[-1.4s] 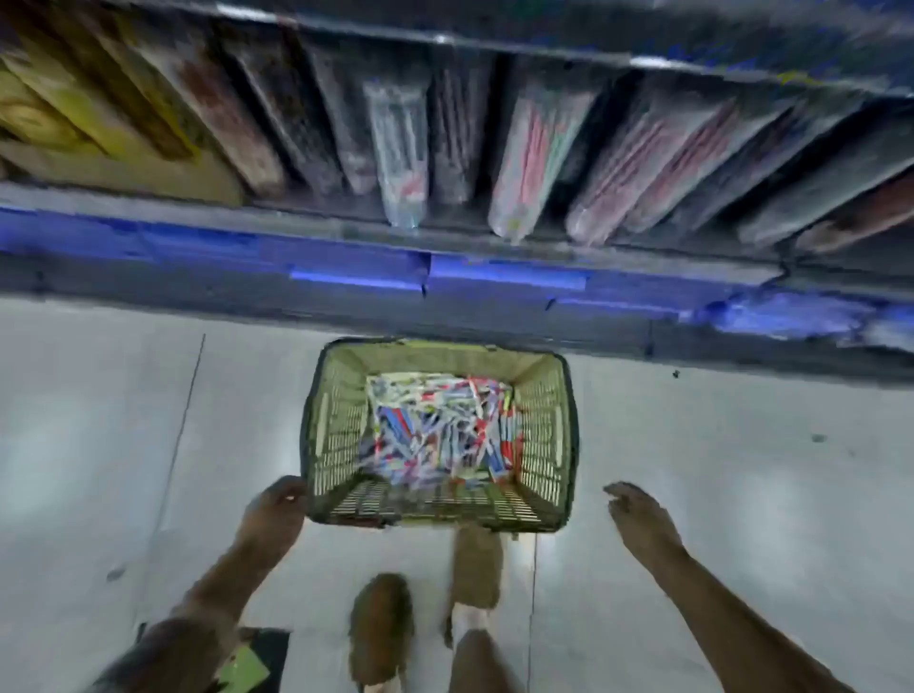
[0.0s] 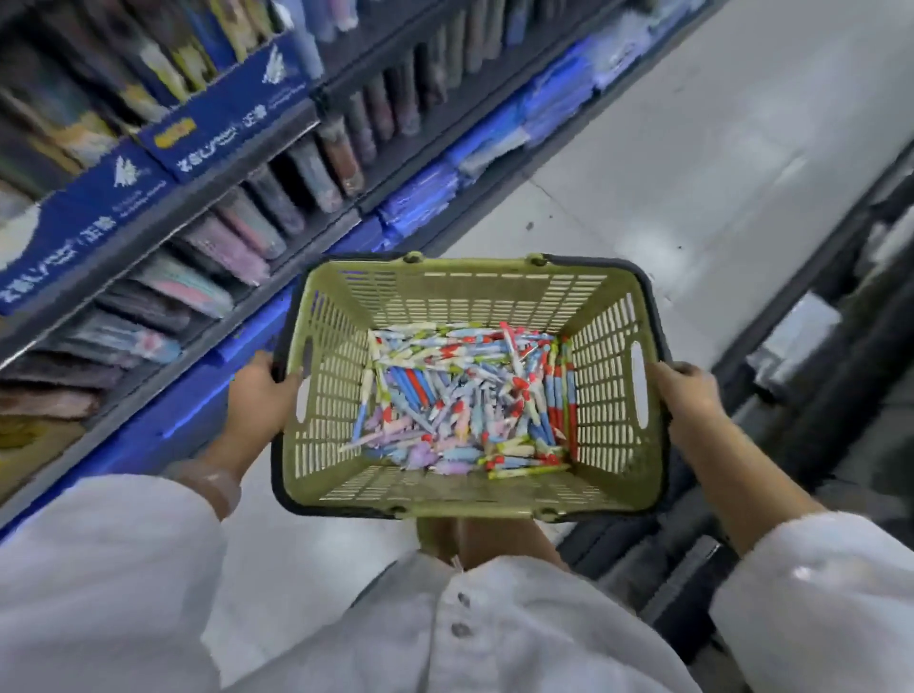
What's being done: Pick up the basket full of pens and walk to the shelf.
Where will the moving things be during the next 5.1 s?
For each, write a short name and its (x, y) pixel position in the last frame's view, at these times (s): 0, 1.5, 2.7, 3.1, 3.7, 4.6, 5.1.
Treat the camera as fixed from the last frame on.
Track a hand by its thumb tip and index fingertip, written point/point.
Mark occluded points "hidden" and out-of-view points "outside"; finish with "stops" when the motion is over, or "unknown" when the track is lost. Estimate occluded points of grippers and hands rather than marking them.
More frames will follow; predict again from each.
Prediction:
green shopping basket of pens: (468, 389) outside outside outside outside outside outside
left hand: (295, 366)/(285, 378) outside outside outside outside outside outside
right hand: (649, 363)/(649, 369) outside outside outside outside outside outside

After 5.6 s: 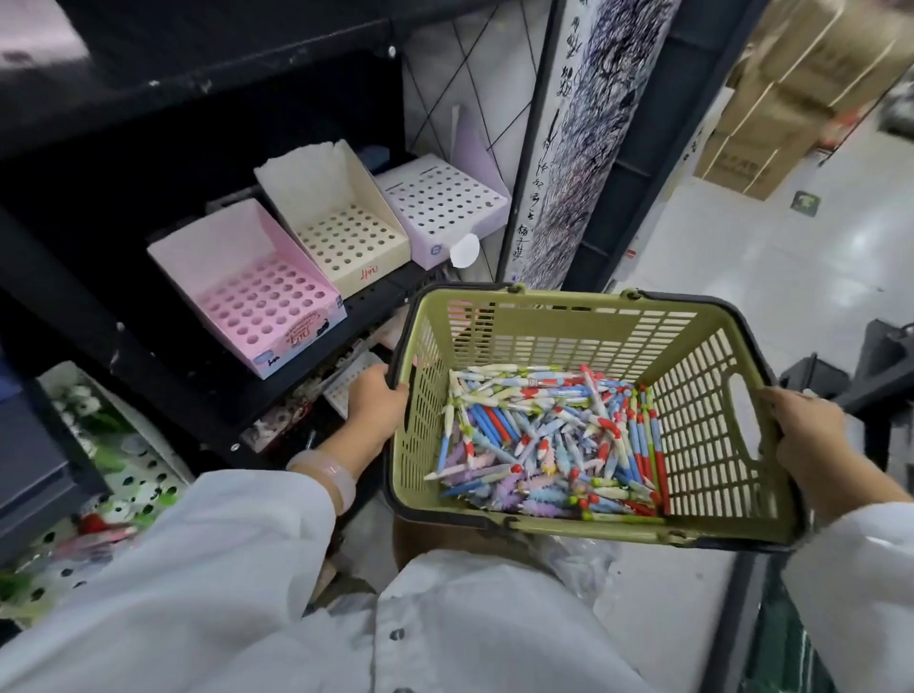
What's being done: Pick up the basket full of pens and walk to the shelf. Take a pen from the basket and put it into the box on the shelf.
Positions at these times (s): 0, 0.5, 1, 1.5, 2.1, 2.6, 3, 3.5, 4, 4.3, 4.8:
green shopping basket of pens: (586, 421) (602, 354) hidden hidden (571, 315) stops
light blue unicorn pen: hidden hidden hidden hidden hidden hidden (541, 335) (502, 305) (490, 311) (489, 305) (496, 308)
purple unicorn pen: hidden hidden hidden hidden (537, 370) (532, 317) (534, 305) (530, 293) (496, 314) (496, 308) (503, 312)
left hand: (402, 378)/(402, 379) (463, 315)/(459, 323) unknown
right hand: (765, 396)/(763, 398) (723, 310)/(728, 323) unknown

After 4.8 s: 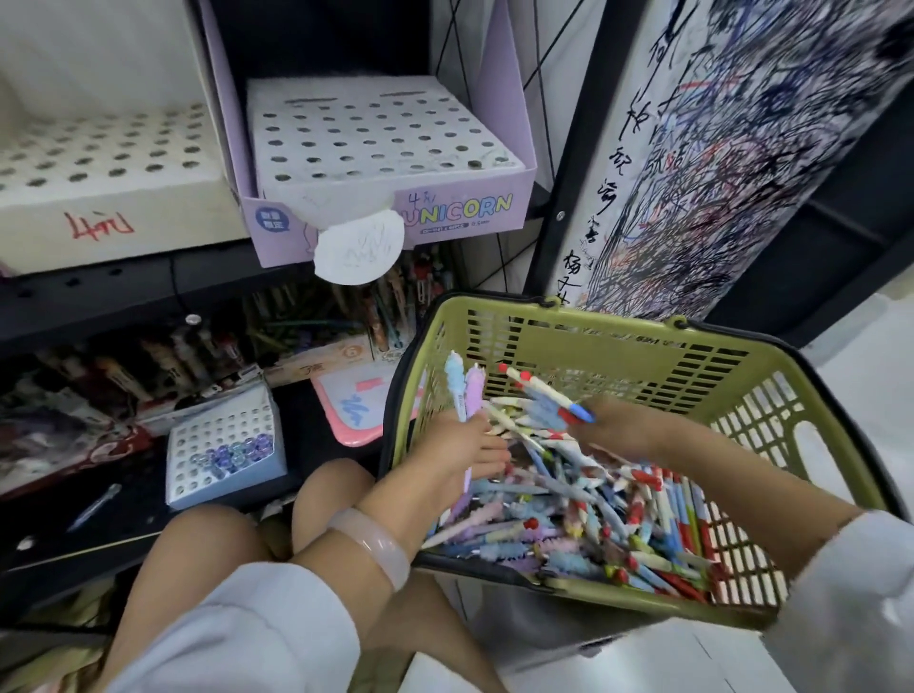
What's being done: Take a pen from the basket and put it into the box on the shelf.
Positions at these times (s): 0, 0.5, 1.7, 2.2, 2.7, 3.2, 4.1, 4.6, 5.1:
light blue unicorn pen: (458, 396) (482, 373) outside outside outside outside outside outside outside
purple unicorn pen: (473, 407) (501, 368) outside outside outside outside outside outside outside
cream and blue pen with red top: (550, 396) (559, 402) outside outside outside outside stops
cream and blue pen with red top: hidden (533, 353) outside outside outside outside outside outside outside
cream and blue pen with red top: hidden (539, 360) hidden hidden outside outside outside outside outside
blue and red pen with red top: hidden (518, 356) outside outside outside outside outside outside outside
left hand: (488, 412)/(491, 424) (527, 381)/(547, 377) outside outside outside outside outside outside outside
right hand: (561, 426)/(574, 436) (528, 380)/(504, 381) outside outside outside outside outside (27, 118)/(35, 117) outside

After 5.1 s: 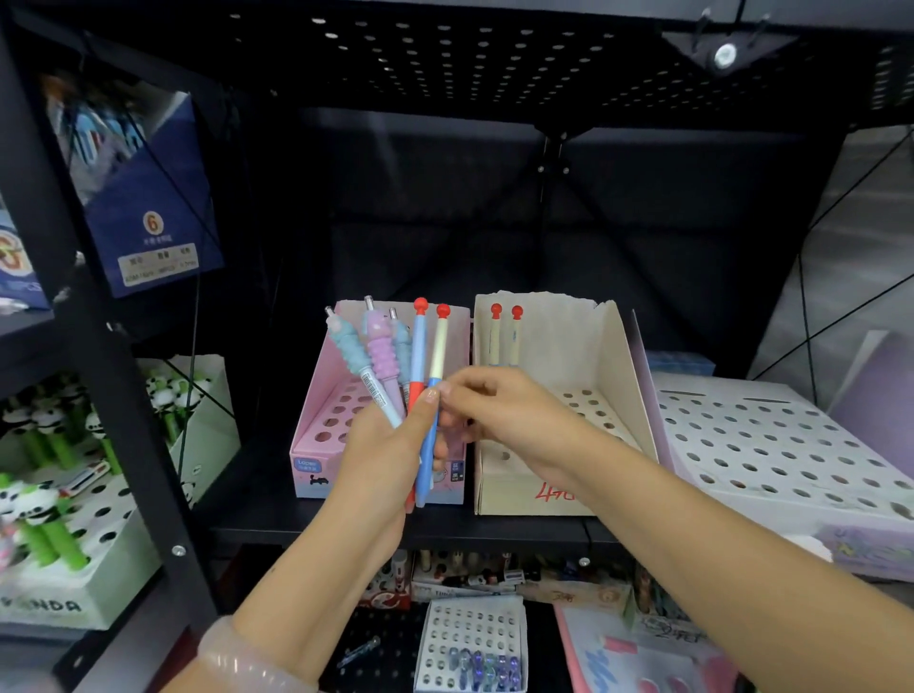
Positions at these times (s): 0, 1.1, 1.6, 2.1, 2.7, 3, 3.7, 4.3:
light blue unicorn pen: (367, 372) (372, 383) (369, 378) (397, 370) (413, 377) (443, 366) (572, 350) (562, 362)
purple unicorn pen: (386, 364) (394, 375) (391, 374) (418, 366) (435, 374) (465, 364) (594, 350) (590, 359)
light blue unicorn pen: (404, 364) (410, 383) (407, 383) (432, 384) (453, 412) (482, 404) (699, 334) (660, 361)
cream and blue pen with red top: (433, 403) (501, 344) (499, 357) stops
blue and red pen with red top: (418, 372) (420, 397) (418, 393) (529, 330) (533, 350) stops
left hand: (429, 382)/(445, 398) (430, 404)/(430, 421) (428, 402)/(428, 425) (430, 398)/(449, 409) (448, 404)/(467, 413) (481, 393)/(500, 403) (593, 382)/(615, 381) (585, 390)/(601, 386)
right hand: (430, 383)/(422, 404) (495, 348)/(502, 347) (469, 345)/(470, 368) (537, 308)/(536, 312) (533, 361)/(533, 356) (489, 363)/(485, 389) (696, 324)/(704, 329) (656, 360)/(665, 357)

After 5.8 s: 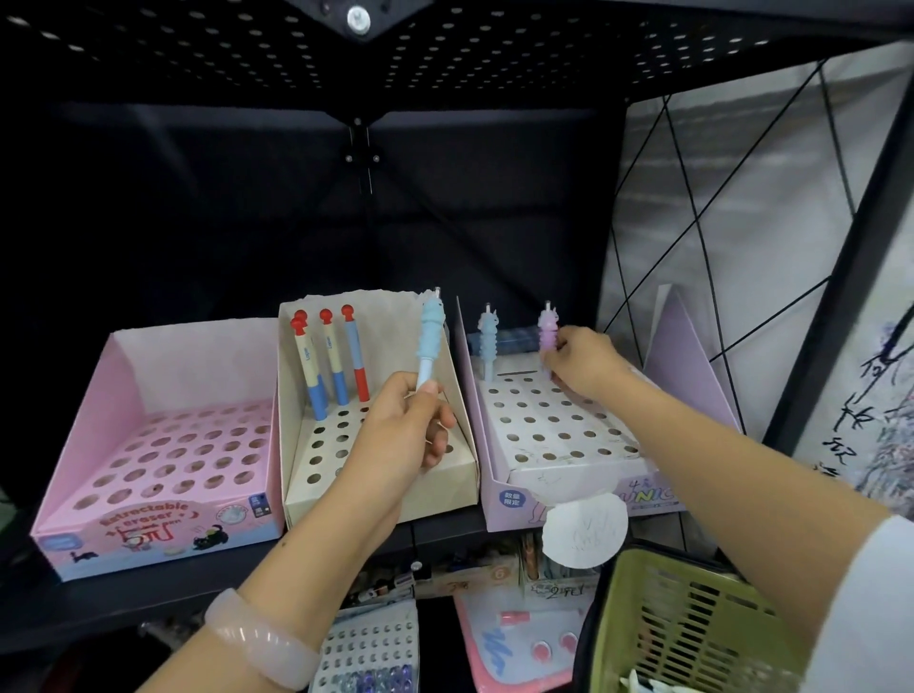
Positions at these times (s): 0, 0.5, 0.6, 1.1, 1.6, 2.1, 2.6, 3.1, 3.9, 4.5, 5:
light blue unicorn pen: (428, 354) (448, 344) (494, 303) (517, 319) (508, 340) stops
purple unicorn pen: hidden hidden hidden hidden hidden hidden hidden hidden (718, 680) (360, 512) (283, 429)
pink unicorn pen: hidden hidden hidden hidden hidden hidden hidden hidden (724, 629) (404, 457) (283, 392)
bunch of assorted pens: hidden hidden hidden hidden hidden hidden hidden hidden outside (330, 541) (247, 457)
left hand: (427, 379)/(446, 387) (439, 352)/(459, 360) (426, 357)/(438, 340) (405, 380)/(408, 346) (413, 397)/(418, 361) (627, 646)/(639, 609) outside/(672, 687) outside outside/(656, 669) (368, 565)/(386, 516) (310, 484)/(308, 473)
right hand: (542, 345)/(546, 353) (450, 300)/(446, 307) (503, 265)/(505, 268) (514, 298)/(527, 297) (515, 343)/(527, 323) (639, 610)/(629, 619) outside outside outside (313, 509)/(316, 548) (213, 427)/(218, 479)

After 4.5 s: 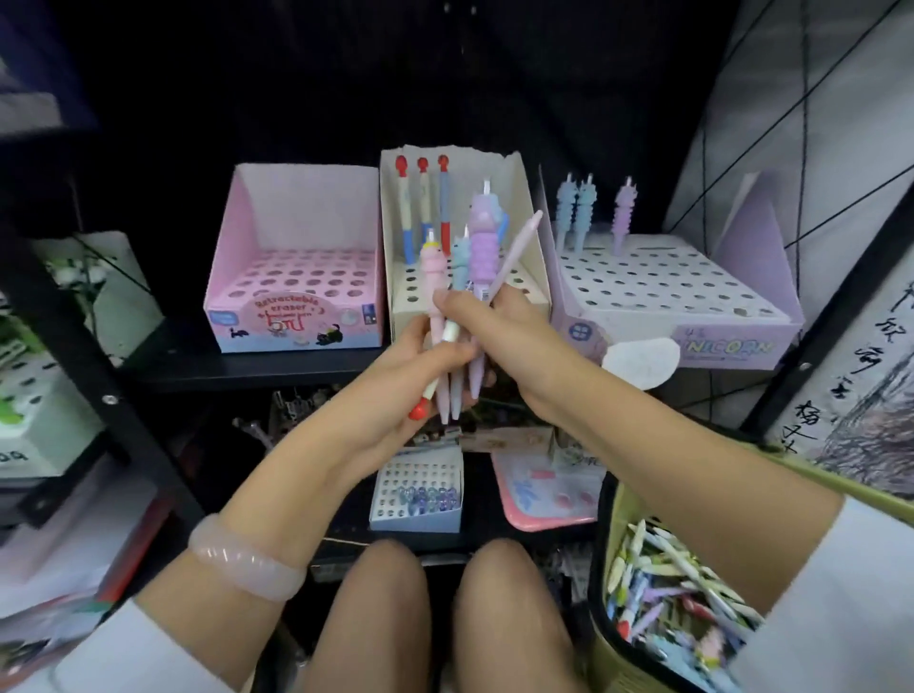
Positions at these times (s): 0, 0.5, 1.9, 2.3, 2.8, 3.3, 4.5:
purple unicorn pen: (483, 286) (427, 210) (666, 191) (646, 206) (657, 196) stops
pink unicorn pen: (511, 260) (413, 202) (529, 173) (525, 183) (525, 178) (698, 133) hidden
bunch of assorted pens: (446, 321) (383, 251) (502, 212) (497, 218) (491, 214) (518, 212) (543, 217)
left hand: (476, 338)/(486, 315) (425, 284)/(429, 270) (530, 224)/(528, 241) (527, 233)/(524, 246) (516, 250)/(515, 249) (535, 217)/(549, 225) (555, 224)/(568, 225)
right hand: (433, 296)/(437, 322) (364, 217)/(359, 266) (674, 159)/(676, 163) (648, 194)/(649, 204) (522, 228)/(509, 213) (698, 119)/(708, 113) (643, 159)/(642, 169)

